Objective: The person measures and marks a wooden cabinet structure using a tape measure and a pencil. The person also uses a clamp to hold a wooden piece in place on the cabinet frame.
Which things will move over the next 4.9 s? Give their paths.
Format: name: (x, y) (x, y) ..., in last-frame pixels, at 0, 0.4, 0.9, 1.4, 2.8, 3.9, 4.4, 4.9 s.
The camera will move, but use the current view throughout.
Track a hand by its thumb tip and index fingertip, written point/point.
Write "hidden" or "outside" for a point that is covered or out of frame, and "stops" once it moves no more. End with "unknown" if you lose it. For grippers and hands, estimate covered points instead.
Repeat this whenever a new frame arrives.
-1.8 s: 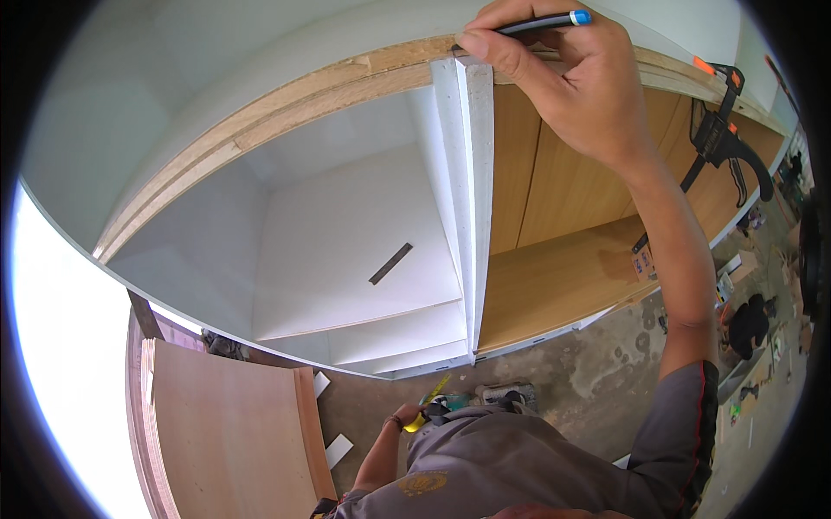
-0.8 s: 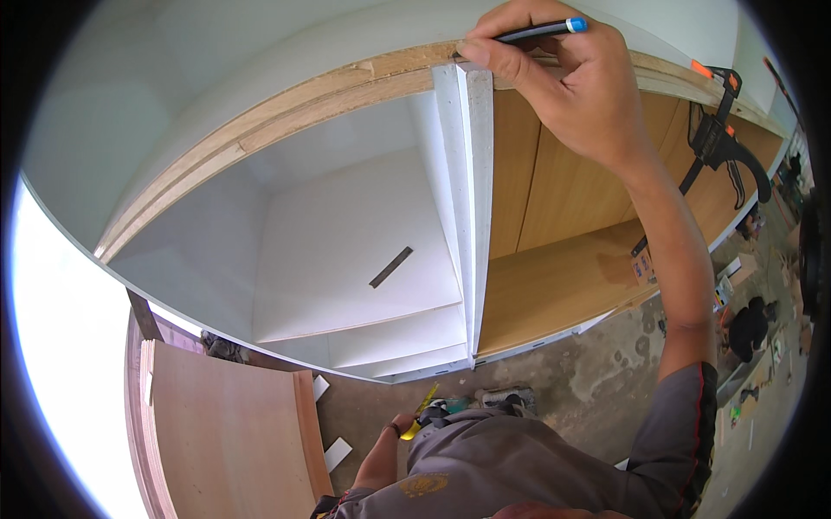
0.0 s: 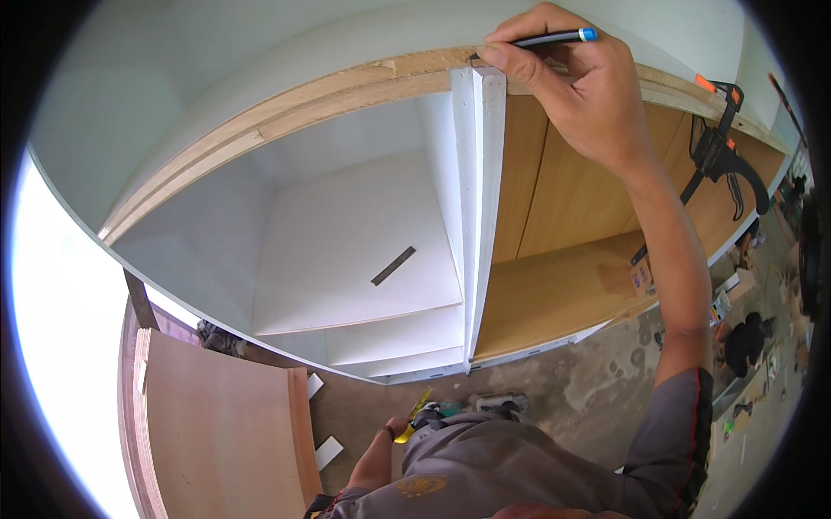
black pencil with blue end: (545, 40) (567, 39) hidden hidden (390, 358) (632, 145) (613, 90) (571, 95)
yellow tape measure: (403, 433) (408, 432) (422, 439) (440, 450) (347, 427) (182, 240) (178, 226) (174, 228)
left hand: (412, 422)/(416, 420) (417, 423)/(416, 420) (429, 420)/(418, 427) (439, 430)/(429, 437) (346, 403)/(355, 413) (201, 187)/(191, 204) (204, 162)/(186, 186) (202, 163)/(185, 191)
right hand: (487, 56)/(492, 54) (528, 47)/(517, 33) (701, 453)/(711, 472) unknown

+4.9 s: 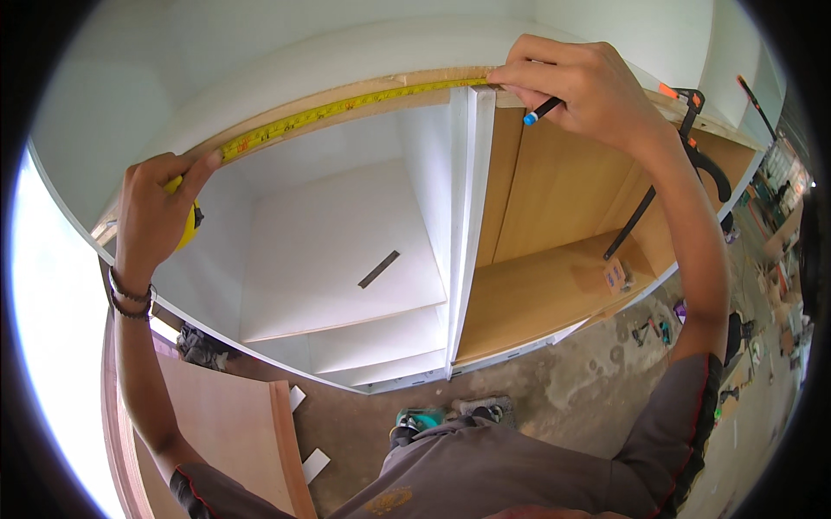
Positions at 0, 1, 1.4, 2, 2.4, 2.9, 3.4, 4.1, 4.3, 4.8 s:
black pencil with blue end: (548, 106) (544, 103) (544, 104) (551, 98) (552, 97) (546, 100) (575, 105) (595, 93) (599, 88) (599, 87)
yellow tape measure: (182, 221) (186, 222) (183, 223) (183, 221) (184, 223) (180, 229) (136, 250) (90, 277) stops
left hand: (215, 157)/(192, 186) (212, 164)/(194, 184) (208, 165)/(190, 188) (207, 162)/(191, 187) (207, 163)/(189, 190) (212, 168)/(194, 186) (149, 212)/(140, 219) (93, 241)/(92, 267) (93, 240)/(90, 270) (92, 241)/(88, 273)
right hand: (533, 89)/(506, 79) (547, 85)/(500, 78) (526, 88)/(496, 79) (530, 83)/(488, 76) (527, 83)/(486, 77) (536, 86)/(486, 74) (551, 81)/(513, 69) (586, 73)/(548, 60) (597, 77)/(561, 64) (602, 78)/(563, 63)

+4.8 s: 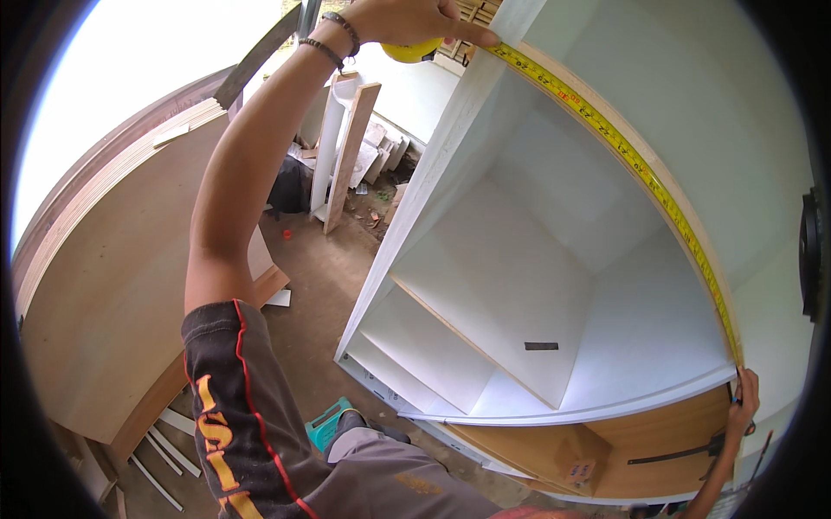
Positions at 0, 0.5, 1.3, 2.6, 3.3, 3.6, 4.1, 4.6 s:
left hand: (490, 44)/(412, 38) (486, 47)/(418, 40) (487, 47)/(428, 43) (491, 50)/(435, 48) (491, 48)/(436, 48) (489, 45)/(436, 47) (491, 45)/(437, 46) (487, 45)/(431, 40)

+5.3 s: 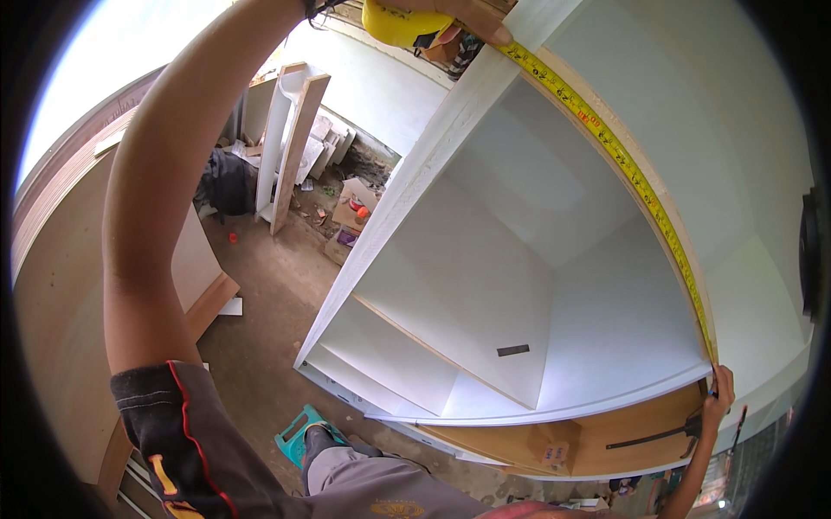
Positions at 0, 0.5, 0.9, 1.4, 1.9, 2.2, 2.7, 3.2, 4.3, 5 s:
black pencil with blue end: (714, 388) (715, 388) (715, 388) (713, 387) (713, 386) (713, 388) (710, 389) (702, 392) (706, 387) (675, 448)
yellow tape measure: (405, 23) (406, 24) (404, 24) (403, 22) (401, 21) (403, 25) (390, 32) (364, 34) (345, 30) (318, 406)
left hand: (502, 43)/(427, 36) (504, 44)/(429, 37) (503, 46)/(427, 38) (506, 44)/(428, 37) (504, 46)/(426, 38) (501, 48)/(428, 40) (478, 41)/(433, 38) (443, 20)/(397, 29) (411, 11)/(389, 20) (338, 384)/(328, 388)
right hand: (721, 385)/(719, 365) (720, 386)/(718, 365) (720, 385)/(718, 366) (720, 386)/(718, 366) (717, 380)/(718, 366) (716, 383)/(716, 367) (713, 394)/(716, 365) (702, 394)/(714, 363) (710, 371)/(715, 362) (682, 432)/(696, 399)

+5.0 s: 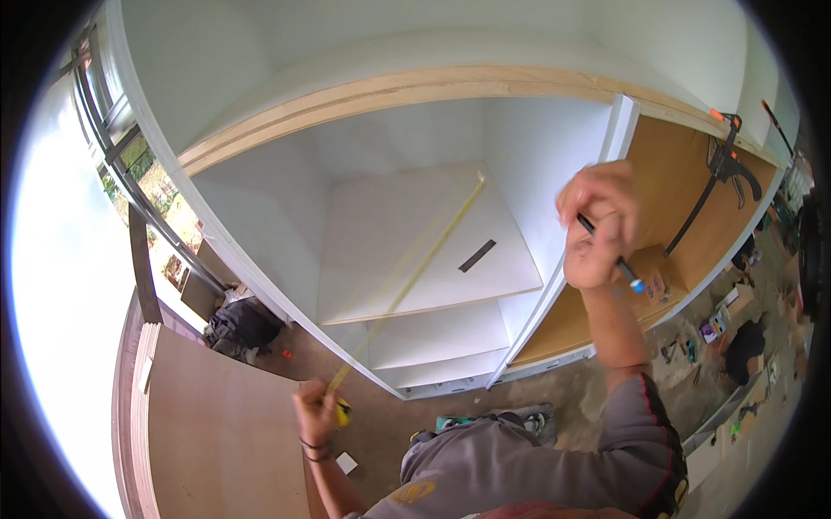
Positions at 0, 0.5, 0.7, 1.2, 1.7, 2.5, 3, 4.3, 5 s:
black pencil with blue end: (608, 250) (504, 117) (512, 108) (471, 106) (465, 108) (476, 108) (477, 104) (506, 107) (450, 383)
yellow tape measure: (338, 413) (392, 470) (395, 479) (398, 477) (396, 473) (396, 474) (397, 476) hidden (369, 454)
left hand: (338, 389)/(336, 396) (395, 450)/(400, 454) (399, 462)/(401, 466) (407, 463)/(404, 468) (400, 459)/(397, 463) (400, 461)/(395, 467) (402, 462)/(397, 469) (404, 463)/(401, 470) (377, 432)/(379, 443)
right hand: (595, 223)/(572, 166) (459, 93)/(467, 97) (466, 91)/(474, 79) (437, 92)/(446, 90) (432, 91)/(444, 90) (442, 92)/(454, 90) (443, 90)/(453, 88) (477, 97)/(483, 98) (433, 385)/(437, 385)

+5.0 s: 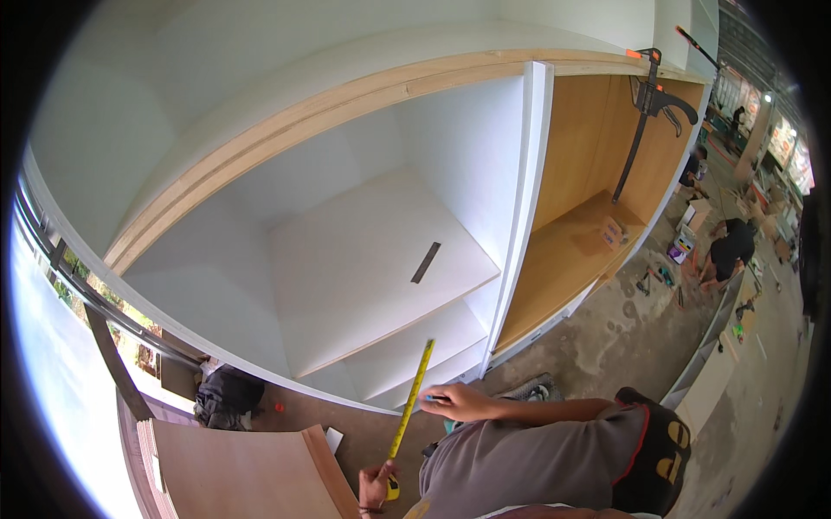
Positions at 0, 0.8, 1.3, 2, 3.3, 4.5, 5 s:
black pencil with blue end: (438, 398) (489, 113) (505, 98) (507, 89) (516, 90) (381, 182) (93, 276)
yellow tape measure: (390, 488) (122, 363) (112, 329) (104, 331) stops
left hand: (388, 465)/(395, 474) (111, 332)/(111, 334) (111, 290)/(110, 295) (109, 282)/(112, 306) (110, 281)/(112, 307) (106, 281)/(110, 308) (100, 287)/(108, 308)
right hand: (421, 406)/(425, 404) (441, 99)/(436, 120) (467, 77)/(451, 87) (470, 69)/(455, 78) (483, 68)/(467, 75) (375, 147)/(348, 169) (98, 291)/(90, 281)

